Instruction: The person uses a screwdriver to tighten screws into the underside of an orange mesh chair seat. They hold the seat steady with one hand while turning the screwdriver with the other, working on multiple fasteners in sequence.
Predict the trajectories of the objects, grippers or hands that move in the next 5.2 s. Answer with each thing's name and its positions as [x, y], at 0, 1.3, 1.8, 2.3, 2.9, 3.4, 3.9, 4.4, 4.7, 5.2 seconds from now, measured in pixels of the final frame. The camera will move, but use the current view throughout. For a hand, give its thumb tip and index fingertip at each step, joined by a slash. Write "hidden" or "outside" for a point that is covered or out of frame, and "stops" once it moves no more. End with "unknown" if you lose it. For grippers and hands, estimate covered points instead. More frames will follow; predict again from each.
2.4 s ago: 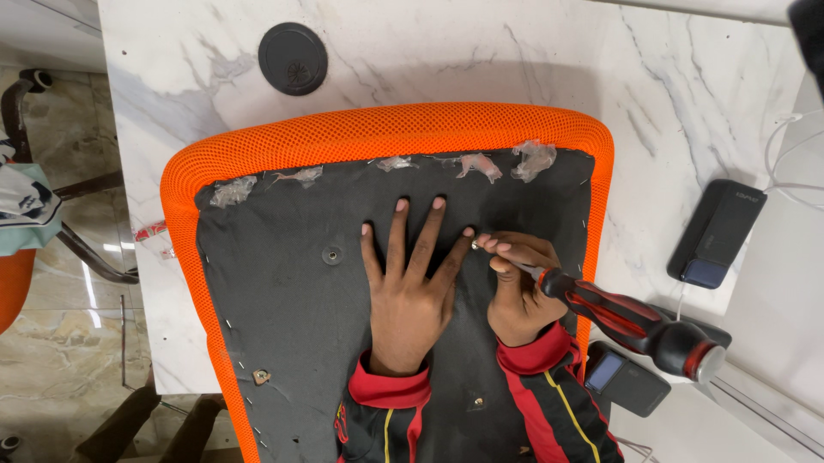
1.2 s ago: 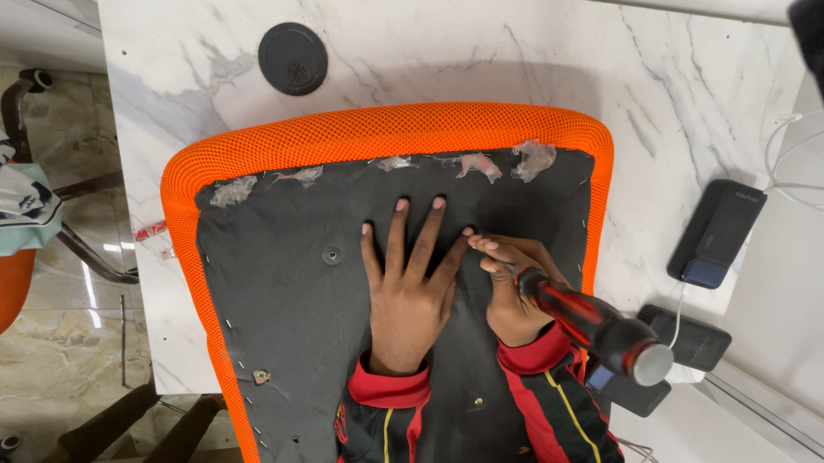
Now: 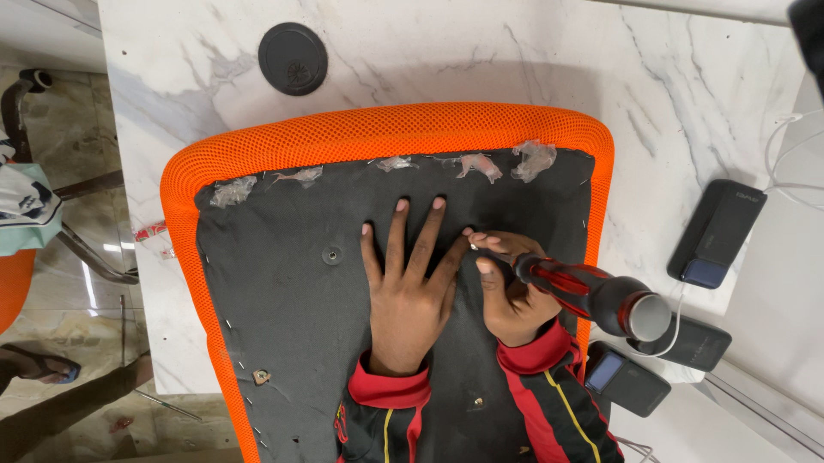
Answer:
red and black screwdriver: [569, 284] [602, 280] [599, 294] [436, 204] [432, 198] [446, 204] stops
left hand: [454, 262]/[467, 236] [458, 261]/[469, 235] [457, 272]/[440, 232] [429, 269]/[414, 218] [432, 259]/[447, 227] [442, 259]/[449, 229] stops
right hand: [483, 254]/[491, 241] [476, 251]/[495, 237] [482, 268]/[486, 247] [431, 288]/[432, 264] [475, 239]/[468, 234] [469, 239]/[477, 228] [468, 239]/[477, 226] [466, 240]/[479, 222] [475, 245]/[465, 234] [472, 245]/[469, 231]

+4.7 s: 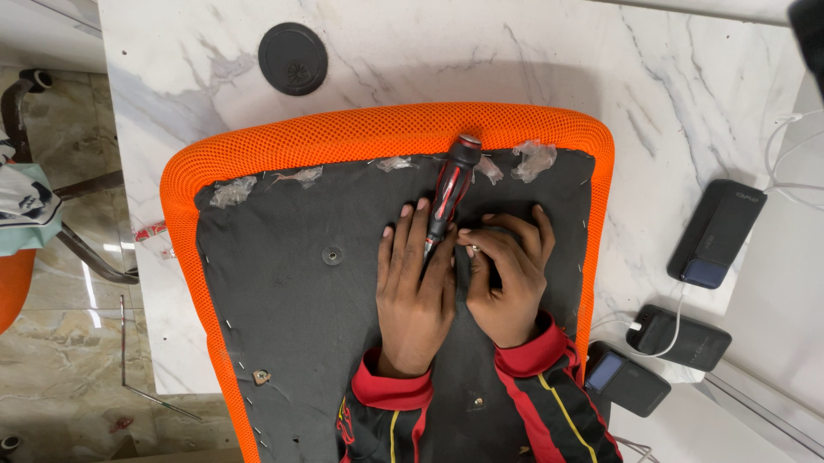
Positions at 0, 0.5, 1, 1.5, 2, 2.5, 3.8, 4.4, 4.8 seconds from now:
red and black screwdriver: [447, 203] [446, 203] [446, 203] [446, 204] [446, 203] [437, 208] [330, 238] [472, 216] [468, 211]
small metal screw: [474, 247] [476, 248] [477, 247] [476, 249] [479, 246] [481, 253] hidden [499, 237] [498, 226]
left hand: [442, 257]/[451, 227] [444, 258]/[450, 228] [444, 257]/[450, 227] [443, 258]/[451, 227] [444, 259]/[450, 227] [422, 263]/[439, 233] [365, 266]/[316, 241] [438, 258]/[435, 219] [444, 243]/[388, 201]
right hand: [476, 244]/[466, 233] [473, 244]/[470, 230] [475, 246]/[473, 231] [471, 244]/[468, 236] [477, 239]/[480, 232] [472, 243]/[479, 237] [504, 230]/[509, 231] [484, 236]/[492, 223] [489, 218]/[499, 213]

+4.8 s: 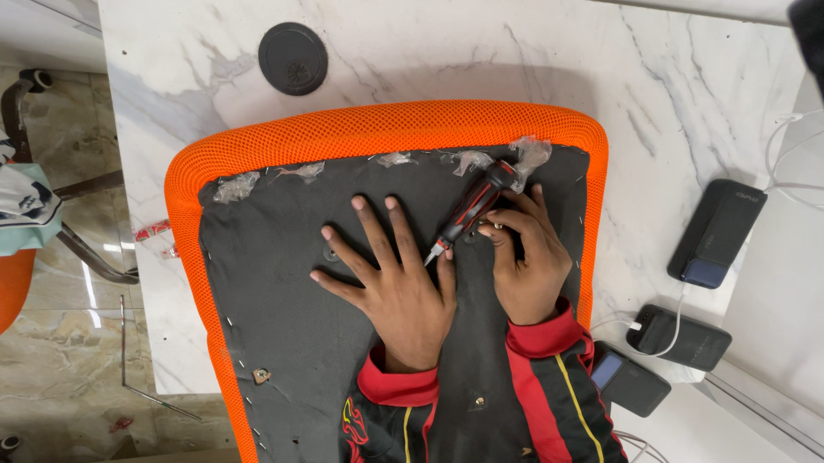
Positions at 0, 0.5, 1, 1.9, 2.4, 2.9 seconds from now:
orange mesh chair seat: [393, 295] [390, 291] [387, 287] [385, 284] [380, 280] [364, 280]
small metal screw: [497, 226] [513, 222] [529, 217] hidden hidden hidden
left hand: [443, 243]/[388, 202] [442, 242]/[388, 193] [440, 242]/[389, 187] [432, 234]/[425, 205] [435, 234]/[436, 206] [424, 221]/[422, 195]
right hand: [488, 219]/[498, 214] [495, 228]/[500, 231] [517, 207]/[526, 211] [547, 156]/[534, 152] [576, 201]/[557, 189] [580, 237]/[565, 231]

